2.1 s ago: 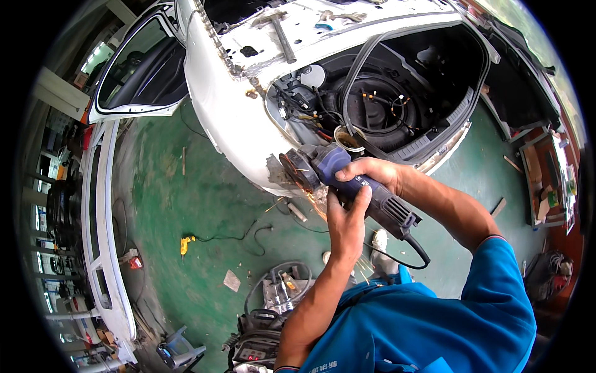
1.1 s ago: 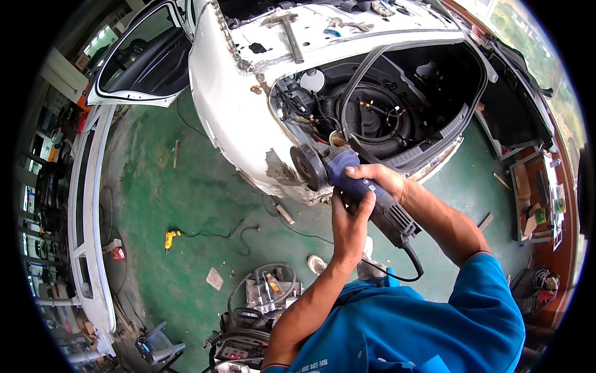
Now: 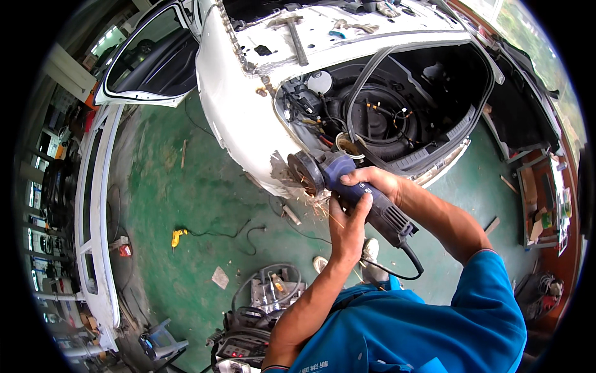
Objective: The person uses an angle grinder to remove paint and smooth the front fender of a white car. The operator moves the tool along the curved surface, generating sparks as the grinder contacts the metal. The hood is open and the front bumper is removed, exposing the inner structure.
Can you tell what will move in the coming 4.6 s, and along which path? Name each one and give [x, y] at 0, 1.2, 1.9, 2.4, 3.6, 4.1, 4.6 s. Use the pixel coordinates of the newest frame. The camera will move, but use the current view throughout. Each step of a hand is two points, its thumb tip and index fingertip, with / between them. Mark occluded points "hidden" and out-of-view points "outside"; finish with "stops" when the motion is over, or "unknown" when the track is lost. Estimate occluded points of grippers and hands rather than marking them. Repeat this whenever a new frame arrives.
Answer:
blue and grey angle grinder: [352, 186] [356, 192] [349, 183] [349, 183] [358, 192] [351, 185] [348, 168]
left hand: [366, 195]/[349, 180] [371, 202]/[354, 188] [364, 190]/[347, 177] [363, 190]/[347, 177] [376, 201]/[354, 189] [369, 196]/[351, 181] [381, 177]/[373, 167]
right hand: [343, 176]/[334, 189] [349, 182]/[340, 195] [341, 172]/[332, 185] [341, 171]/[333, 186] [354, 185]/[343, 198] [348, 180]/[338, 188] [376, 187]/[374, 160]

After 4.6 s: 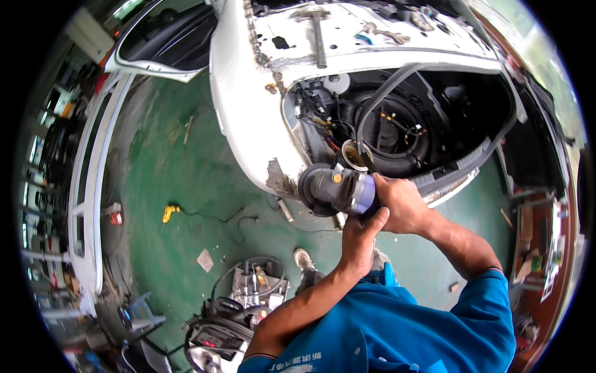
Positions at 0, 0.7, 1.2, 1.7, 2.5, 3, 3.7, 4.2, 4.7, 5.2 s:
blue and grey angle grinder: [348, 191] [337, 179] [328, 176] [327, 174] [324, 170] [323, 166] [327, 175] [320, 161] [319, 157] [327, 158]
left hand: [381, 210]/[374, 193] [353, 177]/[353, 169] [342, 168]/[344, 164] [342, 166]/[342, 164] [341, 161]/[341, 160] [338, 158]/[338, 157] [341, 167]/[344, 166] [334, 153]/[337, 154] [333, 151]/[335, 152] [349, 158]/[347, 156]
right hand: [373, 217]/[378, 187] [367, 180]/[350, 157] [358, 174]/[346, 156] [357, 174]/[345, 153] [357, 172]/[346, 151] [355, 170]/[345, 148] [359, 177]/[346, 155] [353, 166]/[342, 144] [351, 163]/[341, 142] [360, 169]/[356, 143]

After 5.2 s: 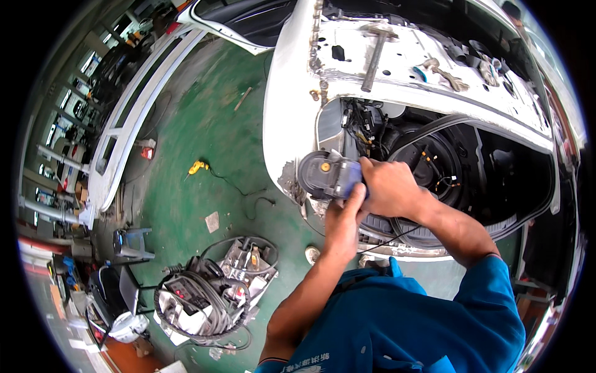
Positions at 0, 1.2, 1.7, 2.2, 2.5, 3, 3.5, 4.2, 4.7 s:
blue and grey angle grinder: [339, 177] [300, 213] [300, 205] [305, 228] [305, 231] [302, 236] [297, 234] [287, 225] [295, 229]
left hand: [356, 185]/[360, 181] [294, 228]/[316, 232] [291, 220]/[317, 228] [296, 250]/[319, 242] [294, 254]/[321, 243] [289, 261]/[315, 250] [287, 257]/[309, 248] [280, 251]/[295, 237] [287, 257]/[298, 236]
right hand: [366, 199]/[372, 174] [295, 252]/[322, 226] [291, 248]/[317, 233] [300, 259]/[315, 239] [305, 262]/[318, 242] [297, 269]/[314, 252] [294, 267]/[310, 254] [284, 250]/[300, 241] [285, 249]/[304, 240]

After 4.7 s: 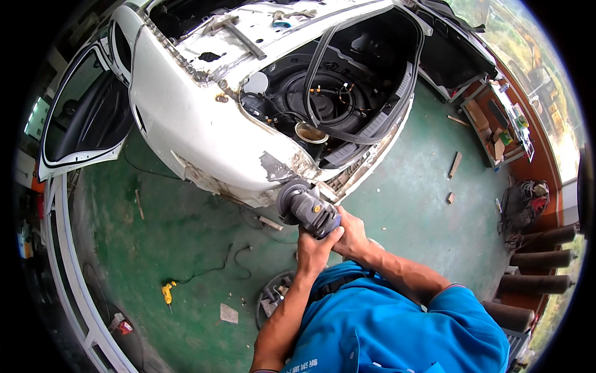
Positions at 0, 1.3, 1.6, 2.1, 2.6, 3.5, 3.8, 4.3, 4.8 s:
blue and grey angle grinder: [313, 211] [323, 183] [323, 183] [336, 178] [412, 186] [428, 141] [424, 137] [423, 170] [410, 176]
metal hammer: [241, 37] [241, 37] [241, 37] [241, 37] [241, 37] [272, 12] [289, 14] [296, 18] [296, 18]
metal locking pliers: hidden hidden hidden hidden hidden hidden [186, 18] [190, 33] [200, 20]
left hand: [339, 230]/[320, 214] [331, 186]/[343, 178] [326, 185]/[339, 175] [345, 226]/[353, 219] [281, 159]/[275, 150] [283, 26]/[264, 26] [302, 23]/[286, 26] [182, 45]/[178, 48] [192, 30]/[191, 34]
right hand: [325, 234]/[328, 210] [346, 215]/[353, 173] [346, 216]/[352, 171] [348, 211]/[358, 177] [405, 200]/[409, 185] [425, 142]/[425, 142] [423, 140]/[423, 139] [418, 176]/[421, 176] [404, 181]/[408, 183]

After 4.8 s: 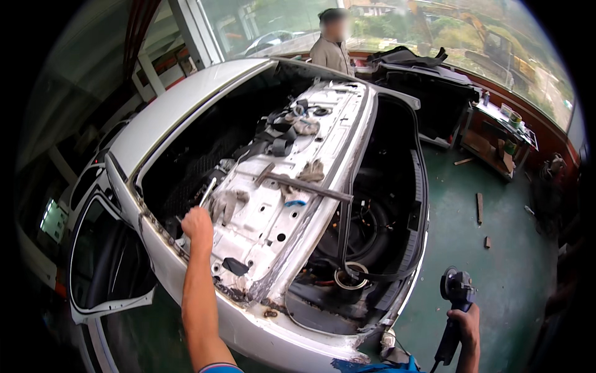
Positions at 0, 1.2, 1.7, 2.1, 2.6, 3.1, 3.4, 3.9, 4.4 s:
blue and grey angle grinder: [457, 304] [467, 286] [428, 289] [349, 321] [335, 322] [361, 309] [362, 300] [348, 296] [325, 309]
metal locking pliers: [202, 202] [262, 206] stops
left hand: [197, 209]/[198, 213] [386, 350]/[381, 336] [438, 340]/[427, 318] [380, 338]/[385, 314] [355, 338]/[377, 318] [375, 323]/[378, 317] [380, 310]/[374, 309] [360, 300]/[358, 299] [347, 305]/[342, 308]
right hand: [453, 313]/[456, 308] [467, 295]/[464, 287] [434, 317]/[427, 285] [382, 343]/[382, 319] [362, 345]/[366, 325] [365, 328]/[364, 302] [369, 315]/[361, 297] [361, 311]/[341, 300] [336, 318]/[326, 312]

